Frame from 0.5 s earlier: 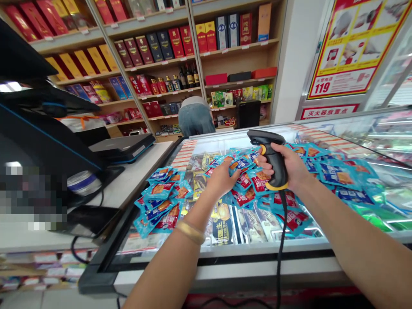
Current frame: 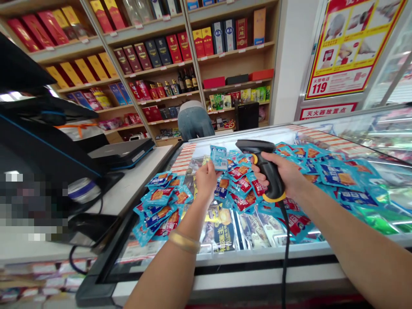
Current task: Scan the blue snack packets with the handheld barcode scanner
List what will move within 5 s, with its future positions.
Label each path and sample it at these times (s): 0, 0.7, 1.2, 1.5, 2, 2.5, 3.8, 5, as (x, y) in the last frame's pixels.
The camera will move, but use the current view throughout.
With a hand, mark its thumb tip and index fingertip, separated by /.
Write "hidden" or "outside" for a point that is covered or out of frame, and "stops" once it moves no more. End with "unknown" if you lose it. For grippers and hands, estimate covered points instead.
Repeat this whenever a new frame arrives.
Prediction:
black and yellow barcode scanner: (267, 167) (260, 176) (252, 169) (203, 181) (199, 187) (276, 161) (269, 171) (230, 172)
blue snack packet: (226, 162) (210, 155) (170, 166) (145, 173) (155, 183) (151, 189) (151, 189) hidden
blue snack packet: hidden hidden hidden hidden hidden (238, 171) (225, 161) (152, 193)
right hand: (258, 155)/(256, 163) (248, 166)/(250, 174) (243, 158)/(242, 167) (196, 169)/(192, 178) (193, 175)/(189, 185) (266, 150)/(262, 156) (259, 159)/(258, 166) (221, 160)/(219, 168)

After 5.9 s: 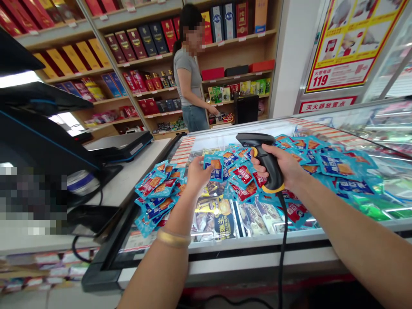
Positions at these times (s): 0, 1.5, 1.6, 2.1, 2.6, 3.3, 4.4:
black and yellow barcode scanner: (267, 159) (225, 166) (208, 171) (204, 178) (272, 148) (277, 154) (272, 163)
blue snack packet: (214, 167) hidden (149, 163) (164, 172) hidden hidden hidden
blue snack packet: hidden hidden hidden hidden hidden (236, 165) (223, 154)
right hand: (259, 147)/(256, 153) (215, 154)/(212, 163) (199, 159)/(196, 168) (196, 165)/(194, 174) (264, 136)/(260, 143) (270, 142)/(267, 150) (262, 150)/(260, 157)

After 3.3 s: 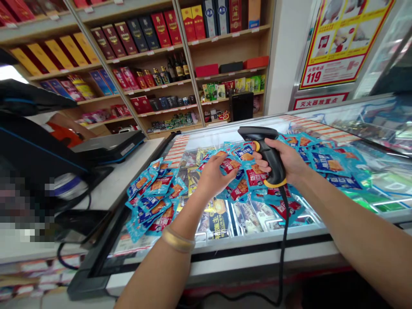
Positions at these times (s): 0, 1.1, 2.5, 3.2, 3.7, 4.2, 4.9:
black and yellow barcode scanner: (268, 153) (264, 162) (271, 144) (264, 148) (257, 161) (258, 158) (210, 175)
blue snack packet: (229, 165) (216, 154) (160, 175) (160, 175) (160, 175) (160, 175) hidden
blue snack packet: hidden hidden (235, 157) (220, 151) (210, 145) (188, 157) (156, 175)
left hand: (237, 171)/(232, 158) (206, 151)/(215, 153) (242, 161)/(229, 150) (216, 149)/(222, 159) (198, 143)/(209, 148) unknown
right hand: (262, 141)/(259, 149) (254, 149)/(252, 157) (264, 133)/(261, 140) (258, 137)/(254, 144) (246, 150)/(247, 158) (248, 146)/(247, 156) (201, 163)/(199, 171)

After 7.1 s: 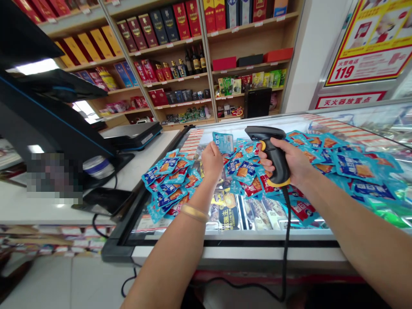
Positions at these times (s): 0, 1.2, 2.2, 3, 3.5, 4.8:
black and yellow barcode scanner: (275, 153) (273, 147) (273, 153) (272, 155) (270, 155) (241, 155)
blue snack packet: hidden hidden (227, 155) (222, 149) (224, 144) hidden
right hand: (266, 140)/(264, 149) (266, 136)/(261, 141) (266, 141)/(262, 149) (265, 143)/(261, 149) (263, 143)/(261, 149) (235, 143)/(231, 150)

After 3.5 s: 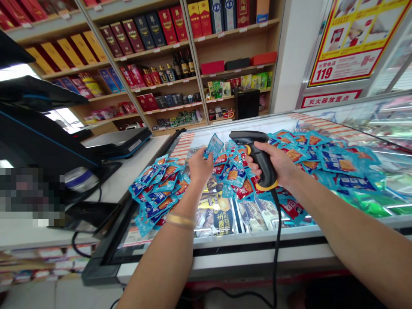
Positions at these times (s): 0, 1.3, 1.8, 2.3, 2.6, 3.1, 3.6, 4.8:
black and yellow barcode scanner: (259, 156) (231, 158) (266, 153) (263, 157) (263, 158) (263, 157) (208, 166) (265, 158)
blue snack packet: hidden hidden (223, 160) (213, 152) (217, 151) (218, 151) (161, 163) hidden
left hand: (210, 153)/(208, 149) (173, 162)/(172, 151) (227, 165)/(224, 161) (204, 151)/(211, 152) (207, 150)/(211, 150) (212, 149)/(214, 151) (158, 164)/(163, 156) (219, 169)/(219, 167)
right hand: (252, 144)/(250, 151) (224, 146)/(221, 153) (258, 142)/(256, 150) (255, 145)/(252, 151) (255, 146)/(252, 153) (254, 146)/(252, 154) (200, 154)/(197, 162) (257, 146)/(255, 152)

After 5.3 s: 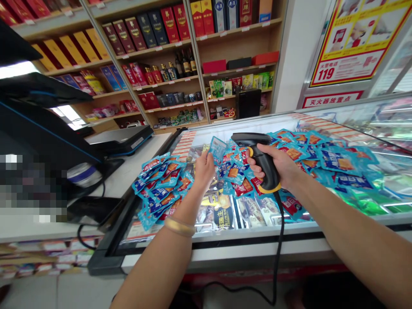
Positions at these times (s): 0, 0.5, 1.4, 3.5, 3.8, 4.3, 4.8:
black and yellow barcode scanner: (263, 159) (262, 158) (206, 167) (264, 154) (224, 161) (222, 164) (282, 146)
blue snack packet: hidden hidden hidden (216, 136) (173, 141) (154, 162) hidden
right hand: (254, 147)/(253, 154) (253, 147)/(253, 154) (201, 156)/(197, 163) (255, 141)/(253, 149) (218, 148)/(214, 155) (215, 152)/(212, 159) (275, 134)/(270, 139)

